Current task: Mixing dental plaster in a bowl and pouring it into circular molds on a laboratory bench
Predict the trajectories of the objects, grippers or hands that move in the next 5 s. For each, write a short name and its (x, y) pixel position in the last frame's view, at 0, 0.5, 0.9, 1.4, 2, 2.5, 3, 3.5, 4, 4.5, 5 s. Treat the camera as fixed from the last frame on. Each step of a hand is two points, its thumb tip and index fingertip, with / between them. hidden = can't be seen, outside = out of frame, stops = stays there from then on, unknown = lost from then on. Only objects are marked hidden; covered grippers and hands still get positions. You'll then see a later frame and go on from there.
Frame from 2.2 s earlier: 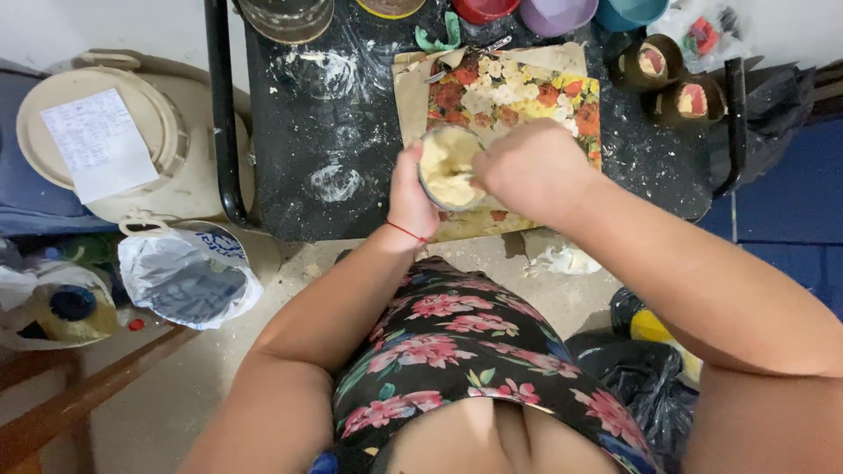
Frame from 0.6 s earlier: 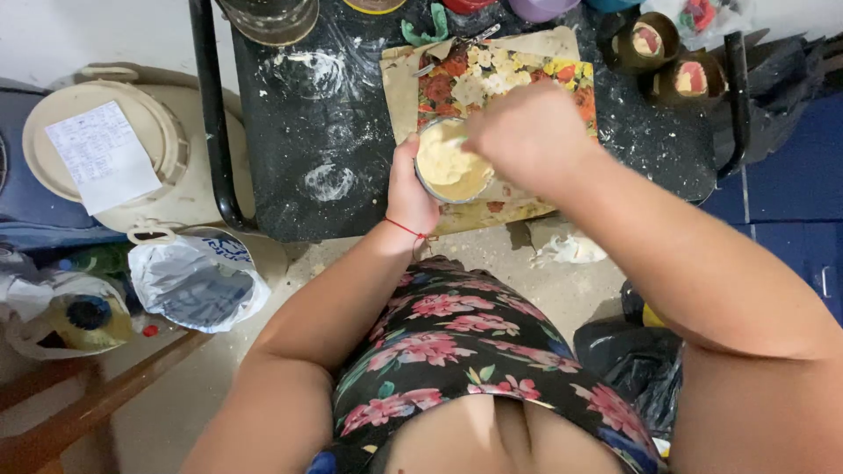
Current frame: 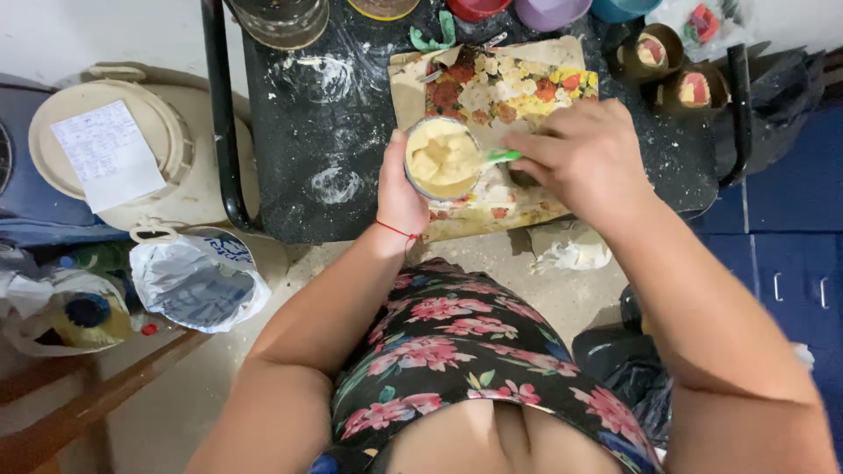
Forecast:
gray mixing cup: (443, 159) (446, 161) (459, 163) (473, 190) (451, 165) (472, 177) (478, 176) (474, 172) (467, 167) (483, 172) (482, 166)
green plastic spatula: (501, 157) (524, 179) (503, 179) (518, 145) (489, 163) (482, 142) (504, 142) (494, 157) (508, 167) (504, 153) (501, 181)
left hand: (402, 131)/(426, 119) (412, 133)/(434, 127) (430, 129)/(446, 125) (455, 144)/(482, 150) (402, 118)/(452, 131) (452, 175)/(454, 130) (458, 150)/(454, 144) (444, 155)/(458, 133) (430, 145)/(446, 125) (453, 144)/(471, 131) (453, 139)/(474, 129)
right hand: (515, 156)/(515, 142) (556, 190)/(536, 176) (517, 176)/(513, 188) (537, 146)/(527, 130) (513, 157)/(501, 152) (544, 132)/(523, 131) (548, 156)/(547, 147) (500, 156)/(529, 164) (524, 156)/(531, 172) (553, 168)/(553, 189) (544, 172)/(539, 194)

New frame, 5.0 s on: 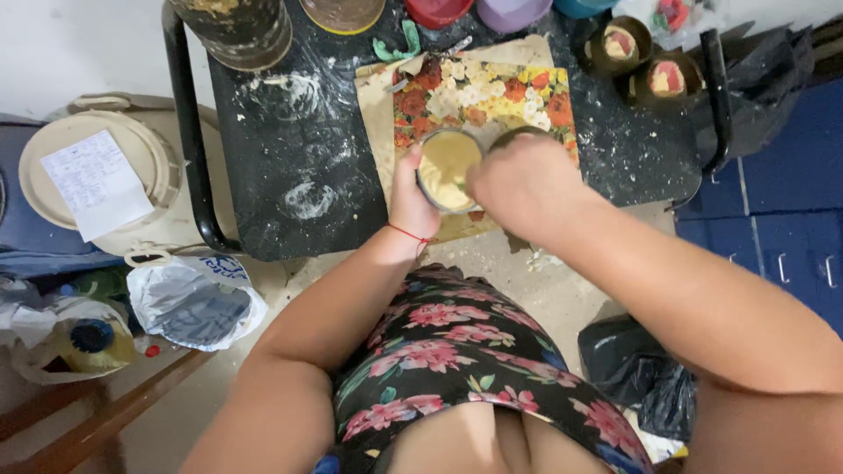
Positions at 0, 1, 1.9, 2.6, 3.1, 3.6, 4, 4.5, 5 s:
gray mixing cup: (450, 170) (463, 178) (459, 175) (466, 173) (483, 174) (493, 167) (506, 160) (497, 161) (488, 176)
green plastic spatula: (465, 184) (485, 154) (495, 179) (482, 181) (517, 174) (552, 193) (596, 174) (565, 185) (513, 148)
left hand: (418, 145)/(440, 133) (430, 155)/(454, 146) (430, 151)/(452, 140) (433, 149)/(451, 140) (448, 140)/(479, 138) (462, 137)/(483, 131) (472, 142)/(494, 124) (459, 155)/(461, 125) (480, 169)/(475, 134)
right hand: (506, 172)/(503, 195) (510, 142)/(521, 163) (533, 159)/(532, 197) (508, 167)/(514, 196) (537, 188)/(527, 174) (565, 199)/(561, 198) (613, 187)/(611, 177) (574, 201)/(565, 184) (569, 134)/(542, 131)

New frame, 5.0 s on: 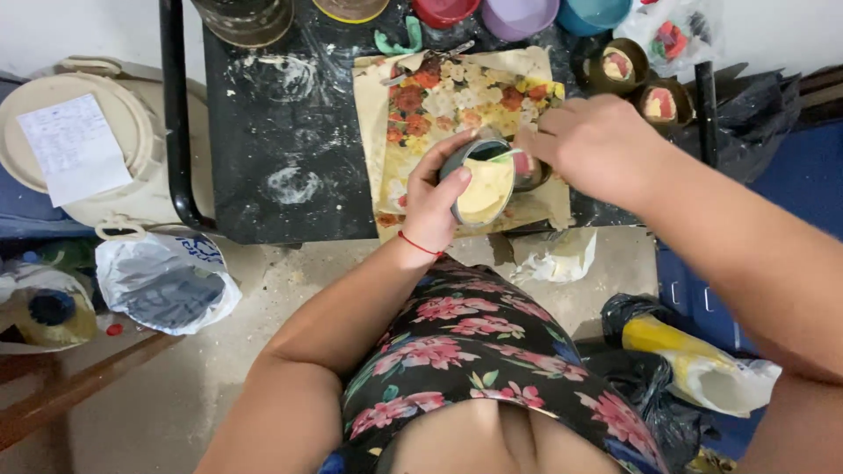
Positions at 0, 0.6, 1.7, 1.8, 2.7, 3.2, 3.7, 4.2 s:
gray mixing cup: (477, 180) (445, 165) (428, 165) (435, 162) (494, 172) (489, 174) (493, 175) (486, 168)
green plastic spatula: (504, 155) (480, 178) (446, 182) (442, 169) (575, 187) (588, 177) (532, 147) (519, 145)
left hand: (469, 171)/(468, 137) (426, 143)/(411, 143) (394, 142)/(409, 119) (401, 140)/(413, 121) (457, 148)/(477, 134) (450, 159)/(466, 134) (470, 157)/(468, 136) (465, 151)/(456, 124)
right hand: (561, 148)/(534, 142) (497, 196)/(512, 207) (467, 154)/(482, 168) (472, 165)/(478, 189) (594, 197)/(591, 190) (616, 186)/(602, 177) (577, 146)/(576, 147) (537, 134)/(548, 136)

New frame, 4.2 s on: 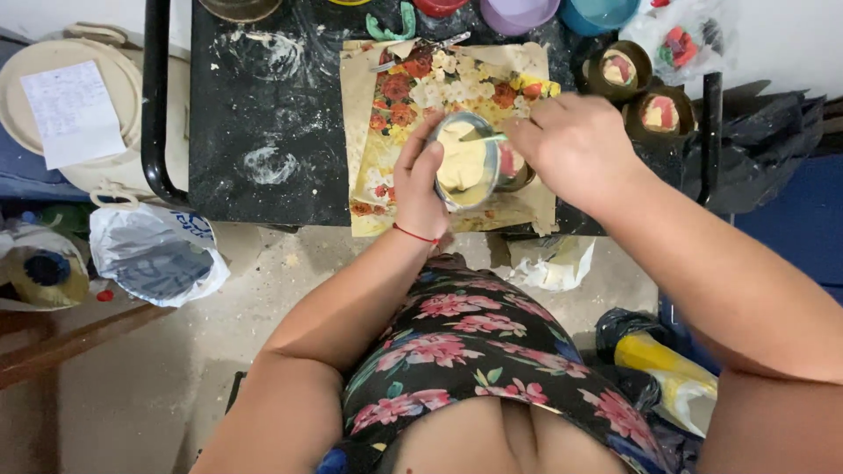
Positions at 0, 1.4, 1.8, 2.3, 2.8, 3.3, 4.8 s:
gray mixing cup: (464, 161) (448, 144) (470, 145) (463, 138) (441, 135) (480, 152) (447, 129)
green plastic spatula: (495, 138) (551, 163) (502, 162) (516, 168) (530, 167) (510, 156) (544, 159)
left hand: (441, 140)/(437, 112) (403, 121)/(419, 102) (449, 122)/(443, 104) (412, 120)/(441, 107) (383, 122)/(415, 106) (454, 126)/(459, 107) (400, 105)/(420, 88)
right hand: (514, 128)/(526, 131) (559, 177)/(558, 162) (516, 167)/(518, 172) (529, 174)/(521, 188) (545, 180)/(544, 168) (534, 159)/(524, 152) (560, 174)/(556, 158)

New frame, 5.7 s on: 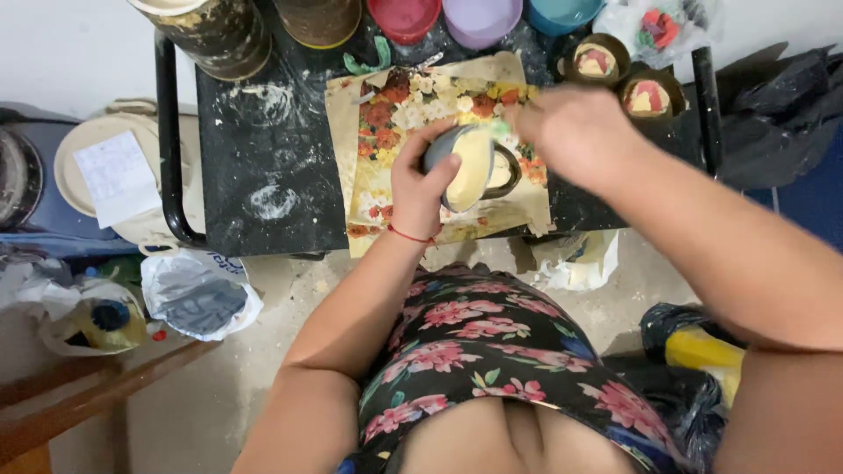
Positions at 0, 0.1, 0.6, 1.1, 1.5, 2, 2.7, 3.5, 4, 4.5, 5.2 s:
gray mixing cup: (460, 166) (460, 167) (485, 157) (474, 148) (472, 148) (460, 144) (408, 141) (430, 146) (453, 154) (452, 160) (460, 155)
green plastic spatula: (499, 128) (501, 140) (518, 117) (489, 152) (490, 145) (476, 190) (511, 167) (524, 168) (511, 167) (532, 179) (473, 214)
left hand: (459, 157)/(451, 126) (452, 176)/(444, 127) (479, 139)/(478, 108) (445, 136)/(455, 96) (459, 132)/(459, 100) (437, 127)/(434, 103) (354, 136)/(376, 112) (390, 133)/(397, 112) (422, 127)/(440, 123) (445, 138)/(442, 114) (457, 173)/(451, 120)
right hand: (517, 131)/(523, 131) (529, 155)/(507, 129) (573, 121)/(536, 92) (521, 161)/(510, 152) (524, 147)/(513, 139) (481, 202)/(479, 212) (531, 168)/(516, 160) (558, 176)/(545, 172) (543, 176)/(528, 163) (559, 189)/(557, 180) (491, 233)/(481, 239)

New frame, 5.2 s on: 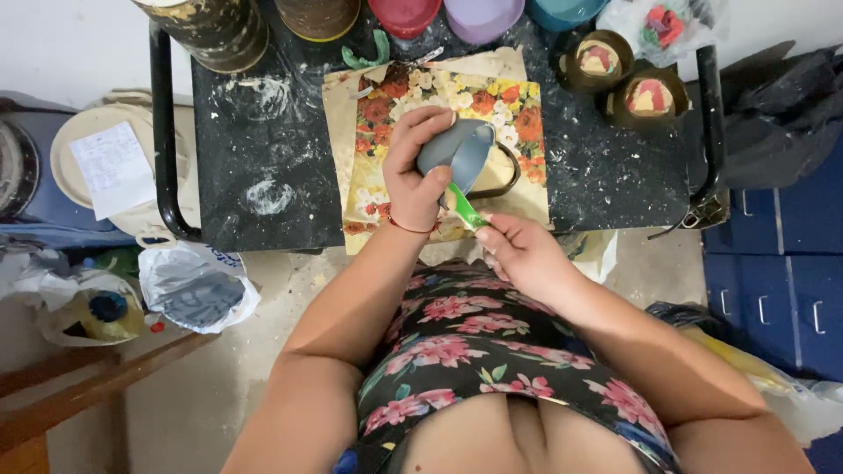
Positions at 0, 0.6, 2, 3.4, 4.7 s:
gray mixing cup: (456, 154) (405, 137) (460, 153) (470, 140) (398, 152)
green plastic spatula: (469, 213) (523, 153) (455, 182) (487, 143) (519, 172)
left hand: (453, 172)/(448, 118) (353, 122)/(387, 112) (436, 119)/(455, 104) (461, 115)/(464, 87) (356, 137)/(373, 120)
right hand: (487, 233)/(477, 238) (534, 173)/(531, 161) (492, 213)/(481, 198) (520, 166)/(517, 164) (535, 185)/(528, 170)

